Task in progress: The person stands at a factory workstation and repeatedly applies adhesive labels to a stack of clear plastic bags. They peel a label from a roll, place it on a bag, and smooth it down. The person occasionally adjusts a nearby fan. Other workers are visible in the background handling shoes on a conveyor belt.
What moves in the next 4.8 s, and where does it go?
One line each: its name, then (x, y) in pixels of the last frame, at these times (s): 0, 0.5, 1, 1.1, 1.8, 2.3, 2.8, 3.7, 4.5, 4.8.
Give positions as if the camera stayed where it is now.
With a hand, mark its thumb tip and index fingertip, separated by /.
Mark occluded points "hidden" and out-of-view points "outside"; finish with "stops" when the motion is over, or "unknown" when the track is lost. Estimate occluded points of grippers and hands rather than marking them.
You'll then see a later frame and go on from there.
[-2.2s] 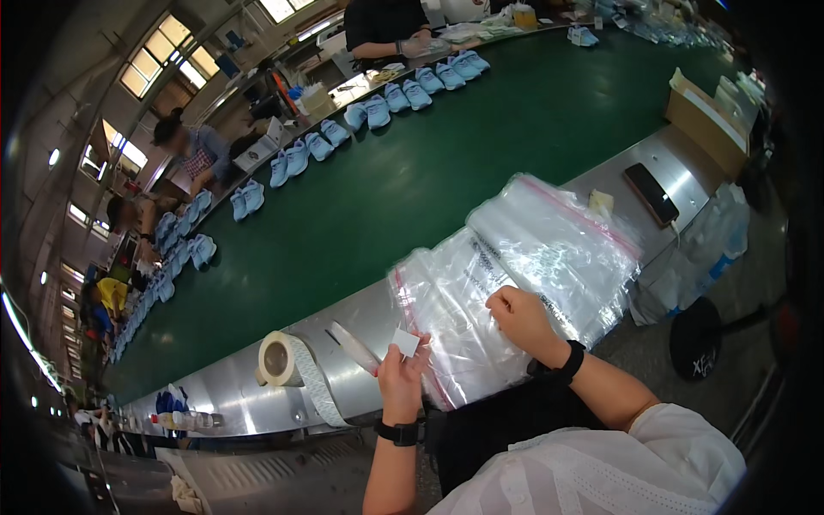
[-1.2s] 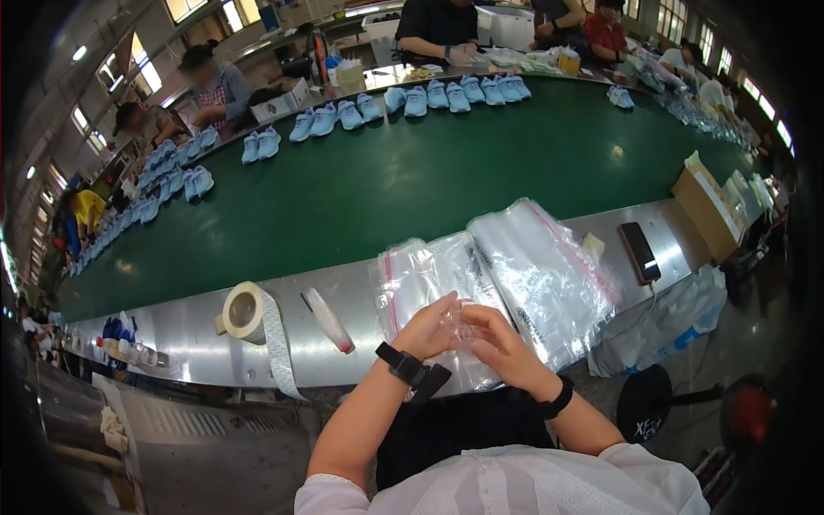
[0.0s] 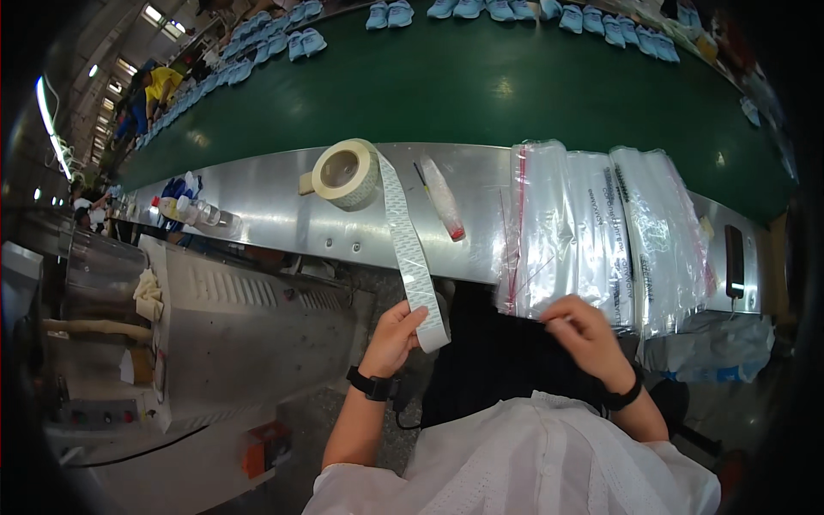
clear plastic bag with red seal: (563, 234) (563, 234) (563, 234) (563, 234) (563, 236) (566, 234) (565, 234) (583, 223) (579, 229) (570, 231)
small white adhesive label: hidden (448, 312) (426, 285) (468, 286) (503, 294) (502, 301) (491, 316) hidden (530, 247) (546, 247)
left hand: (422, 309)/(432, 303) (446, 316)/(440, 296) (415, 291)/(420, 278) (458, 289)/(466, 276) (507, 295)/(507, 271) (499, 304)/(504, 284) (482, 314)/(492, 298) (557, 258)/(570, 244) (502, 251)/(515, 245) (524, 256)/(516, 228)
right hand: (554, 325)/(548, 317) (465, 311)/(464, 308) (482, 305)/(489, 308) (495, 317)/(503, 318) (540, 294)/(559, 274) (545, 309)/(560, 283) (565, 289)/(574, 285) (566, 243)/(558, 242) (599, 247)/(599, 242) (588, 250)/(584, 254)

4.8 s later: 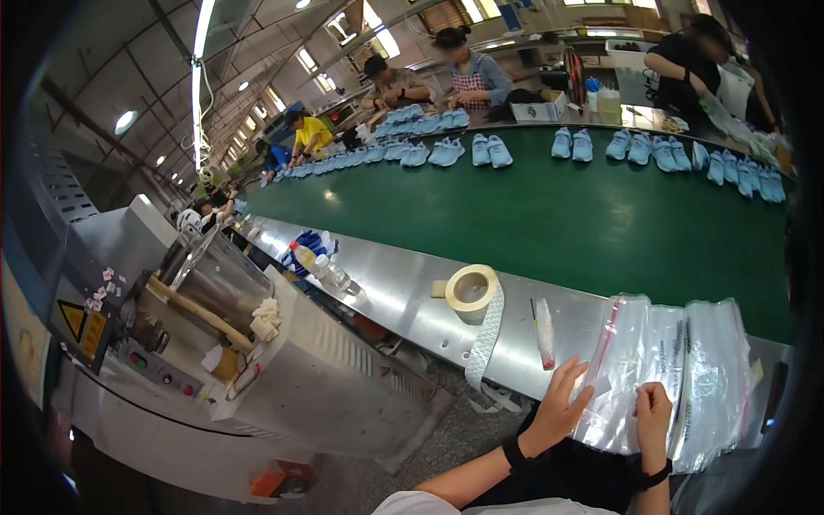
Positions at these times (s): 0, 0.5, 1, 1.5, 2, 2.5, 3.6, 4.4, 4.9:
clear plastic bag with red seal: (633, 373) (636, 371) (630, 367) (656, 377) (709, 393) (711, 385) stops
small white adhesive label: (610, 384) (630, 386) hidden hidden hidden hidden hidden hidden hidden
small white adhesive label: hidden hidden hidden hidden hidden hidden (533, 451) (588, 411) (613, 388)
left hand: (590, 388)/(590, 365) (624, 375)/(634, 382) (631, 368)/(645, 376) (457, 398)/(467, 402) (471, 400)/(470, 386) (522, 414)/(532, 425) (536, 459)/(542, 446) (584, 412)/(589, 395) (608, 381)/(612, 375)
right hand: (644, 391)/(640, 394) (655, 389)/(652, 393) (621, 418)/(633, 390) (684, 401)/(681, 400) (734, 439)/(732, 437) (537, 432)/(537, 428) (541, 455)/(549, 451) (612, 405)/(628, 392) (612, 408)/(627, 389)

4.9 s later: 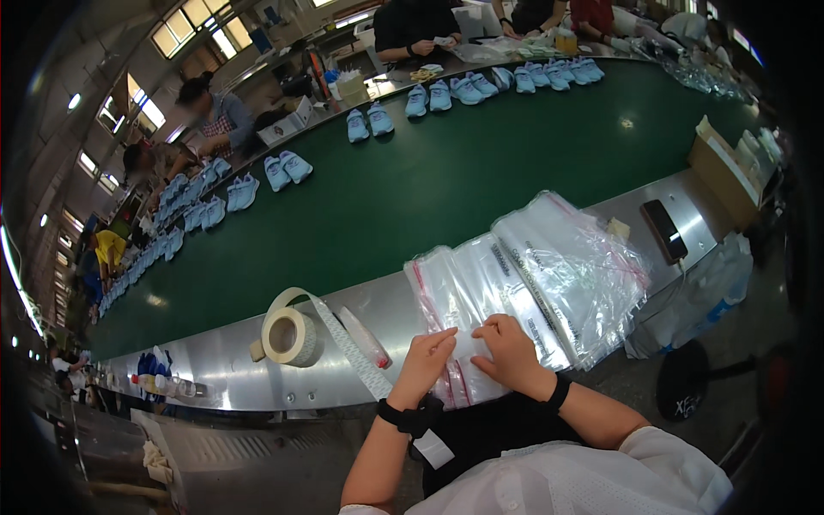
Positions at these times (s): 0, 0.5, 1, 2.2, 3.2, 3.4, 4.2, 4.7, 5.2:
roll of white labels with trailing strip: (291, 337) (291, 337) (291, 337) (291, 337) (291, 337) (277, 346) (274, 351) (276, 350) (280, 343)
clear plastic bag with red seal: (476, 315) (482, 317) (477, 313) (465, 315) (551, 247) (564, 274) stops
small white adhesive label: (463, 344) (448, 351) (437, 340) (467, 325) hidden hidden hidden hidden hidden
small white adhesive label: hidden hidden hidden hidden hidden hidden hidden (396, 433) (414, 397)
left hand: (451, 343)/(454, 334) (432, 343)/(438, 348) (419, 335)/(426, 352) (454, 315)/(471, 307) (328, 432)/(334, 426) (333, 420)/(325, 409) (350, 406)/(360, 401) (401, 435)/(399, 428) (402, 400)/(401, 386)
right hand: (477, 359)/(478, 337) (458, 378)/(455, 359) (463, 356)/(466, 343) (509, 316)/(501, 321) (601, 273)/(592, 278) (634, 290)/(632, 289) (417, 445)/(418, 441) (404, 433)/(405, 428) (432, 448)/(438, 439)

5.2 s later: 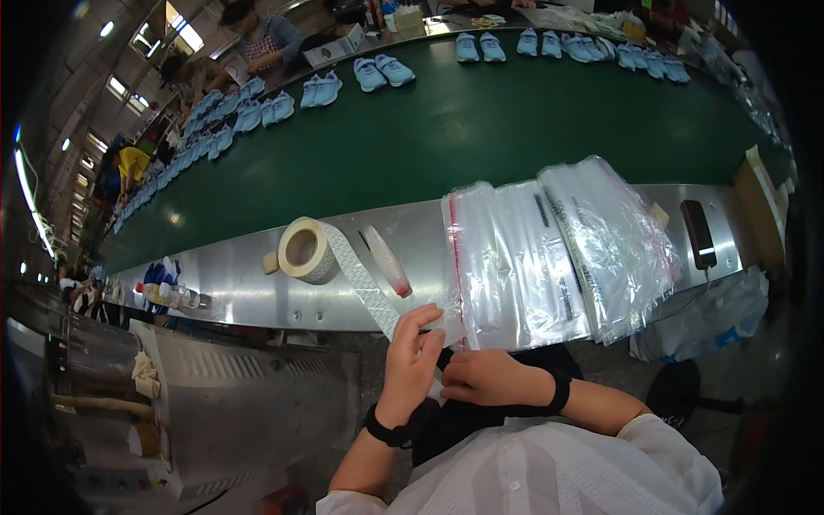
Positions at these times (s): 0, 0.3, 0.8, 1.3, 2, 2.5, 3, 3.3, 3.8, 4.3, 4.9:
clear plastic bag with red seal: (512, 267) (512, 267) (505, 265) (505, 260) (523, 246) (516, 252) (508, 254) (517, 262) (617, 243) stops
small white adhesive label: (445, 330) (449, 313) (454, 286) (459, 261) (482, 264) (495, 265) hidden hidden hidden hidden hidden
left hand: (434, 330)/(434, 315) (469, 290)/(471, 281) (455, 270)/(455, 279) (444, 259)/(475, 259) (393, 266)/(413, 268) (487, 255)/(501, 245) (506, 251)/(530, 260) (459, 271)/(486, 264) (506, 278)/(511, 270) (497, 266)/(509, 267) (499, 265)/(507, 270)
right hand: (449, 390)/(457, 382) (493, 340)/(496, 338) (506, 296)/(506, 299) (499, 279)/(505, 279) (522, 255)/(513, 261) (542, 267)/(534, 266) (525, 331)/(531, 285) (572, 279)/(565, 268) (744, 348)/(742, 350) unknown

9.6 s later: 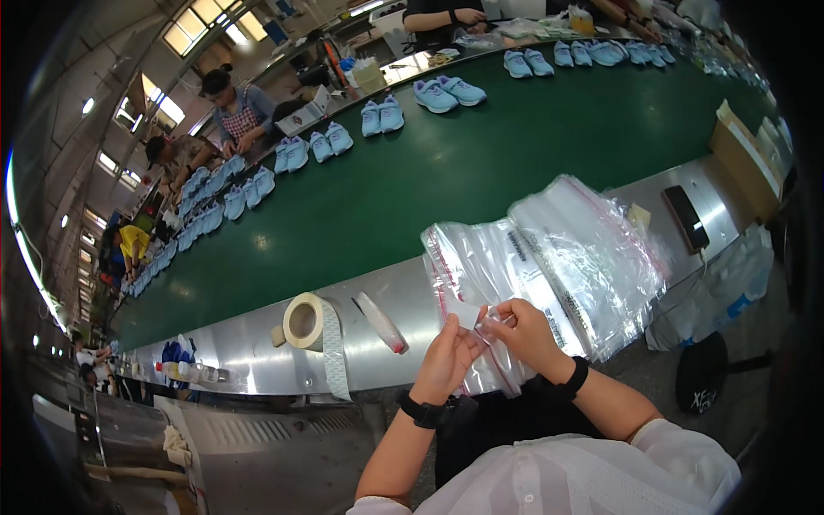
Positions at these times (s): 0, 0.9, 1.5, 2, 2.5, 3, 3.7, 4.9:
clear plastic bag with red seal: (487, 296) (488, 310) (494, 297) (491, 306) (588, 256) (583, 255) (583, 268) (583, 268)
small white adhesive label: (463, 315) (437, 322) hidden hidden hidden hidden hidden hidden
left hand: (449, 315)/(478, 309) (432, 316)/(430, 304) (526, 284)/(533, 286) (453, 329)/(484, 323) (453, 362)/(441, 341) (336, 411)/(329, 406) (407, 391)/(419, 389) (436, 418)/(440, 413)
right hand: (492, 323)/(498, 318) (531, 287)/(530, 297) (531, 297)/(526, 292) (509, 357)/(501, 329) (651, 261)/(643, 265) (601, 282)/(608, 250) (441, 408)/(438, 396) (445, 415)/(454, 413)

